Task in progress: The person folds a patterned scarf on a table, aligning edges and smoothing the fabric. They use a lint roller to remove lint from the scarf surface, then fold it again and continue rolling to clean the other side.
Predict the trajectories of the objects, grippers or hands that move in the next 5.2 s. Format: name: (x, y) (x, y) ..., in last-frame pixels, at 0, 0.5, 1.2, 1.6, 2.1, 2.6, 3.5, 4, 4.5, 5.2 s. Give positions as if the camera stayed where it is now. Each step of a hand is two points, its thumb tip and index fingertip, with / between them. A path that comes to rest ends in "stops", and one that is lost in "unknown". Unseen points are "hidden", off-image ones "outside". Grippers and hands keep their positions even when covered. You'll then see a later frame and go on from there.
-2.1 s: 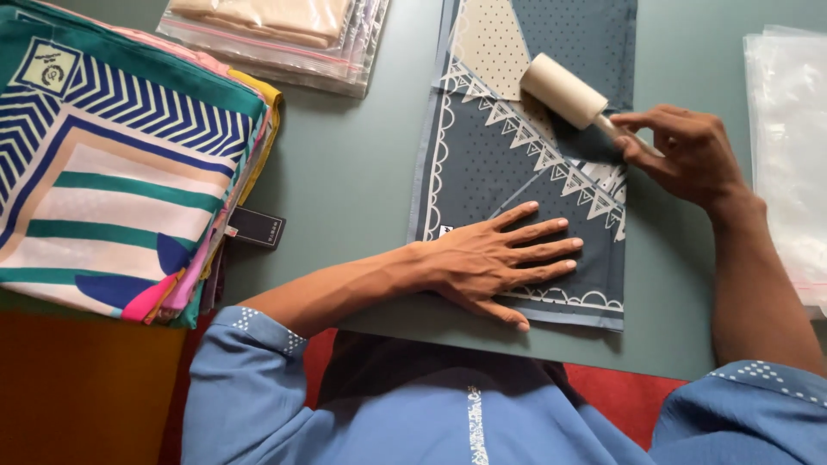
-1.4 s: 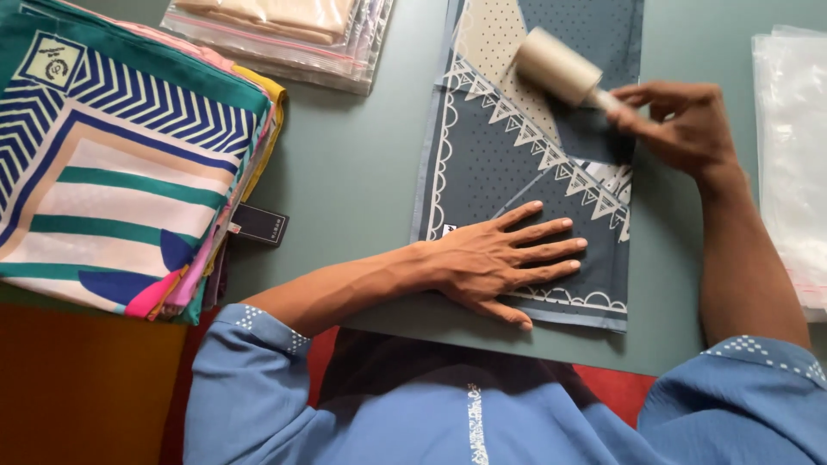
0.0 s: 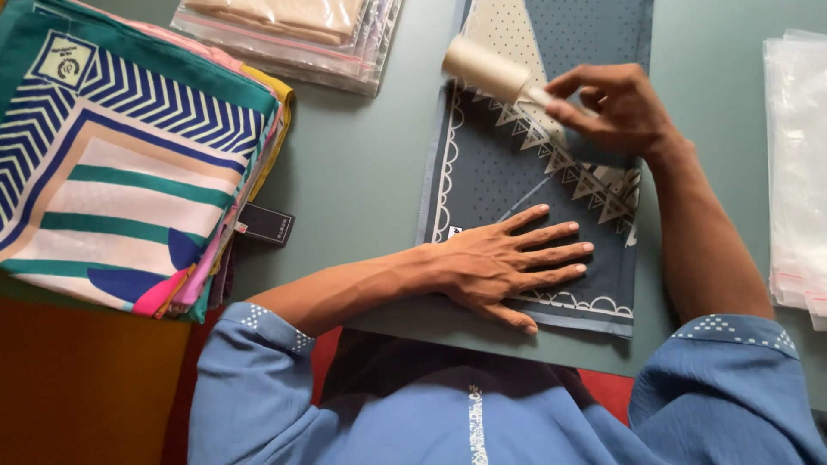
dark blue-grey patterned scarf: (539, 139) (539, 139) (529, 179) stops
white lint roller: (501, 78) (577, 28) (622, 66) (616, 50) (608, 22) (620, 5) outside outside (650, 4) (594, 35)
left hand: (533, 332)/(584, 269) (530, 336)/(583, 269) (560, 346)/(611, 278) (555, 346)/(609, 280) (555, 344)/(608, 280) (555, 344)/(606, 279) (558, 344)/(611, 280) stops
right hand: (549, 111)/(545, 94) (608, 72)/(612, 62) (661, 102)/(663, 93) (659, 94)/(658, 81) (637, 68)/(643, 57) (629, 30)/(632, 33) (566, 10)/(572, 18) outside/(557, 10) (651, 28)/(661, 28) (607, 92)/(612, 68)

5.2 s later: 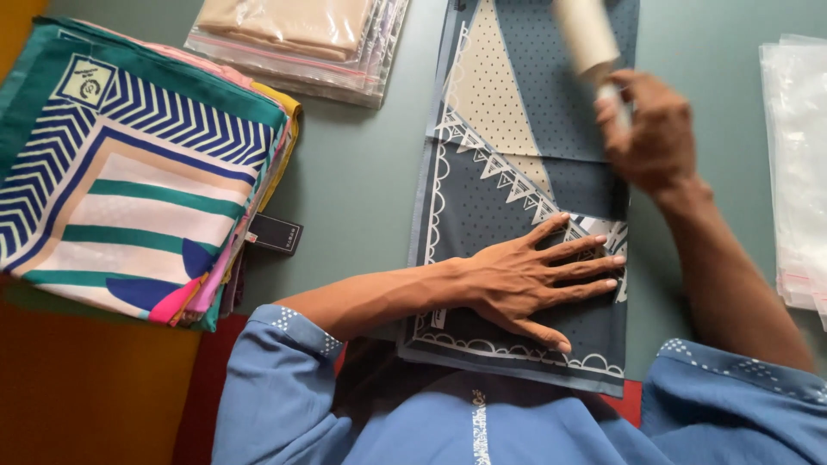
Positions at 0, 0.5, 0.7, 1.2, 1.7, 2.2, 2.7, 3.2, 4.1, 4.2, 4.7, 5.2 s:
white lint roller: (592, 45) (669, 41) (573, 58) (593, 74) (497, 129) (642, 93) (586, 143) (552, 168) (477, 202) (469, 265) (530, 161) (562, 211)
left hand: (564, 350)/(616, 284) (580, 277)/(621, 223) (488, 88)/(503, 72) (458, 108)/(460, 66) (454, 115)/(456, 75) (450, 114)/(454, 73) (452, 141)/(454, 96) (451, 140)/(458, 98) (424, 123)/(452, 96) (426, 122)/(450, 94) (452, 141)/(468, 115) (456, 149)/(466, 121)
right hand: (607, 101)/(611, 77) (673, 81)/(673, 65) (589, 122)/(585, 93) (589, 135)/(604, 118) (511, 196)/(511, 157) (634, 168)/(638, 136) (585, 218)/(586, 180) (565, 240)/(563, 199) (552, 225)/(514, 204) (566, 272)/(505, 262) (597, 196)/(571, 169) (643, 240)/(608, 213)

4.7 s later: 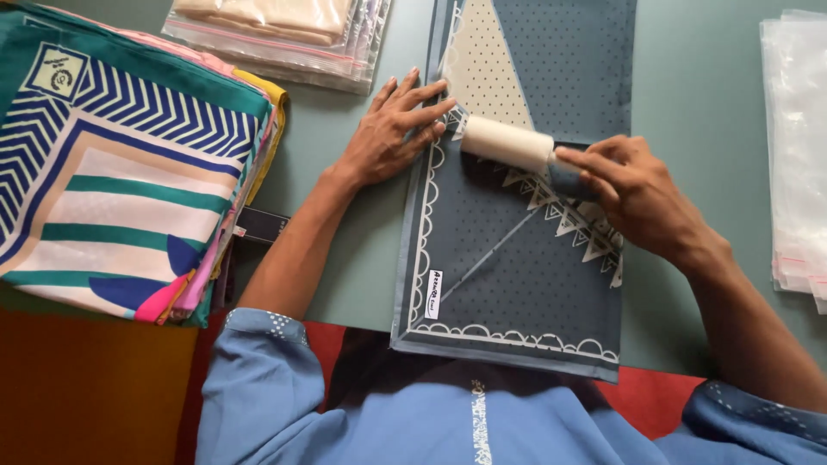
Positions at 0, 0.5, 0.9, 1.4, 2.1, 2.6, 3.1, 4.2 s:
white lint roller: (521, 149) (553, 199) (572, 310) (607, 264) (629, 123) (608, 74) (598, 24) outside
left hand: (441, 129)/(456, 101) (445, 137)/(454, 108) (445, 141)/(454, 107) (445, 141)/(454, 107) (544, 360)/(599, 304) (540, 363)/(596, 310) stops
right hand: (588, 183)/(562, 156) (635, 226)/(600, 200) (655, 298)/(609, 292) (688, 270)/(650, 256) (697, 165)/(675, 137) (668, 104)/(649, 85) (643, 61)/(635, 41) outside

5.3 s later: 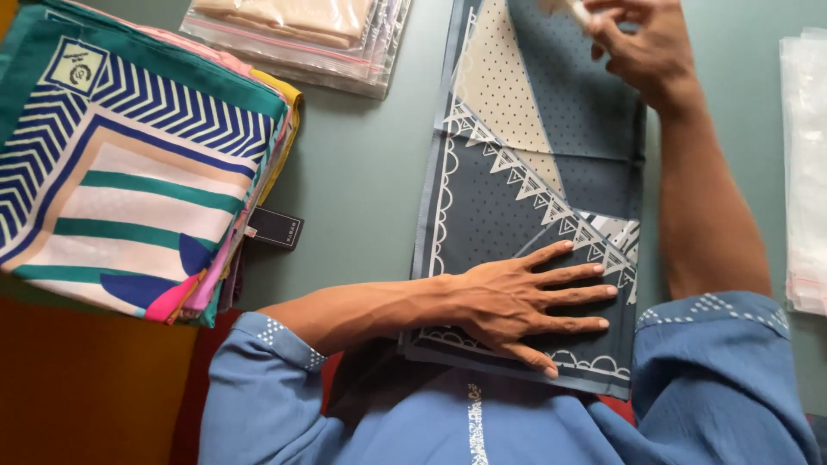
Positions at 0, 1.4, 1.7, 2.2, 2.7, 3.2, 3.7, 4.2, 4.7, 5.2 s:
white lint roller: (569, 6) (604, 139) (665, 20) (702, 23) (710, 14) (606, 46) (495, 235) (498, 329) (531, 315) (591, 316)
left hand: (552, 374)/(607, 322) (549, 369)/(603, 319) (551, 370)/(607, 321) (550, 371)/(608, 322) (551, 371)/(606, 322) (548, 372)/(605, 320) (452, 124)/(460, 96) (454, 134)/(461, 104) stops
right hand: (590, 17)/(582, 13) (671, 138)/(653, 133) (703, 55)/(704, 43) (738, 60)/(738, 46) (736, 48)/(732, 30) (650, 90)/(654, 66) (566, 246)/(537, 229) (567, 314)/(536, 306) (600, 285)/(568, 280) (665, 283)/(628, 276)

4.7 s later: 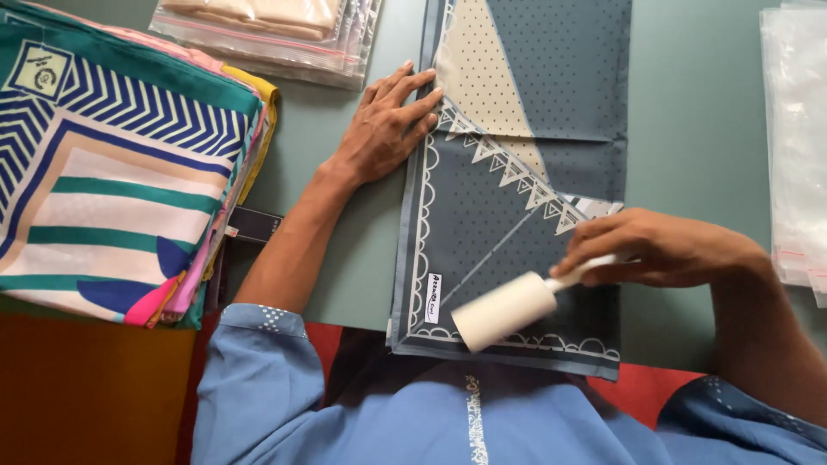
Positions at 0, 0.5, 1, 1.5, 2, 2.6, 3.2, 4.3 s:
white lint roller: (519, 302) (584, 299) (614, 252) (656, 172) (822, 61) outside outside outside
left hand: (434, 119)/(442, 92) (436, 120)/(445, 92) (436, 122)/(445, 93) (436, 121)/(445, 92) (435, 120)/(444, 91) (434, 122)/(443, 92) (431, 117)/(428, 78) (427, 108)/(423, 62)
right hand: (585, 269)/(553, 265) (648, 263)/(612, 258) (687, 234)/(656, 230) (726, 198)/(701, 171) outside unknown

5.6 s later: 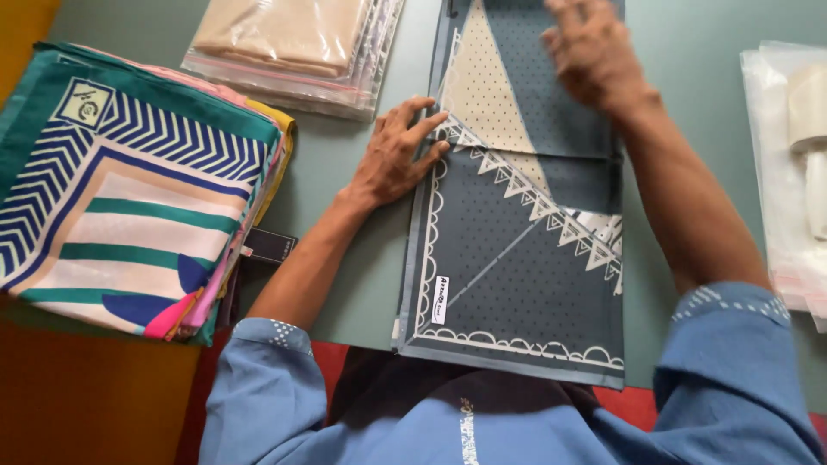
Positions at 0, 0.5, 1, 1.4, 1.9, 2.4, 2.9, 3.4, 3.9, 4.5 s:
dark blue-grey patterned scarf: (523, 181) (523, 184) (523, 238) (525, 239) (529, 240) (530, 242) (526, 253) (524, 253) (578, 18) (553, 102)
left hand: (447, 146)/(447, 113) (444, 144)/(443, 107) (457, 189)/(487, 123) (444, 207)/(443, 183) (437, 209)/(430, 192) (428, 194)/(435, 199) (450, 150)/(440, 145) (446, 146)/(442, 132) (468, 33)/(475, 31) (456, 158)/(460, 156)
right hand: (553, 38)/(553, 17) (597, 22)/(606, 6) (588, 224)/(580, 209) (620, 221)/(612, 205) (620, 231)/(607, 218) (642, 219)/(626, 204) (627, 170)/(622, 159) (627, 162)/(623, 165) (663, 68)/(664, 63) (633, 193)/(638, 193)

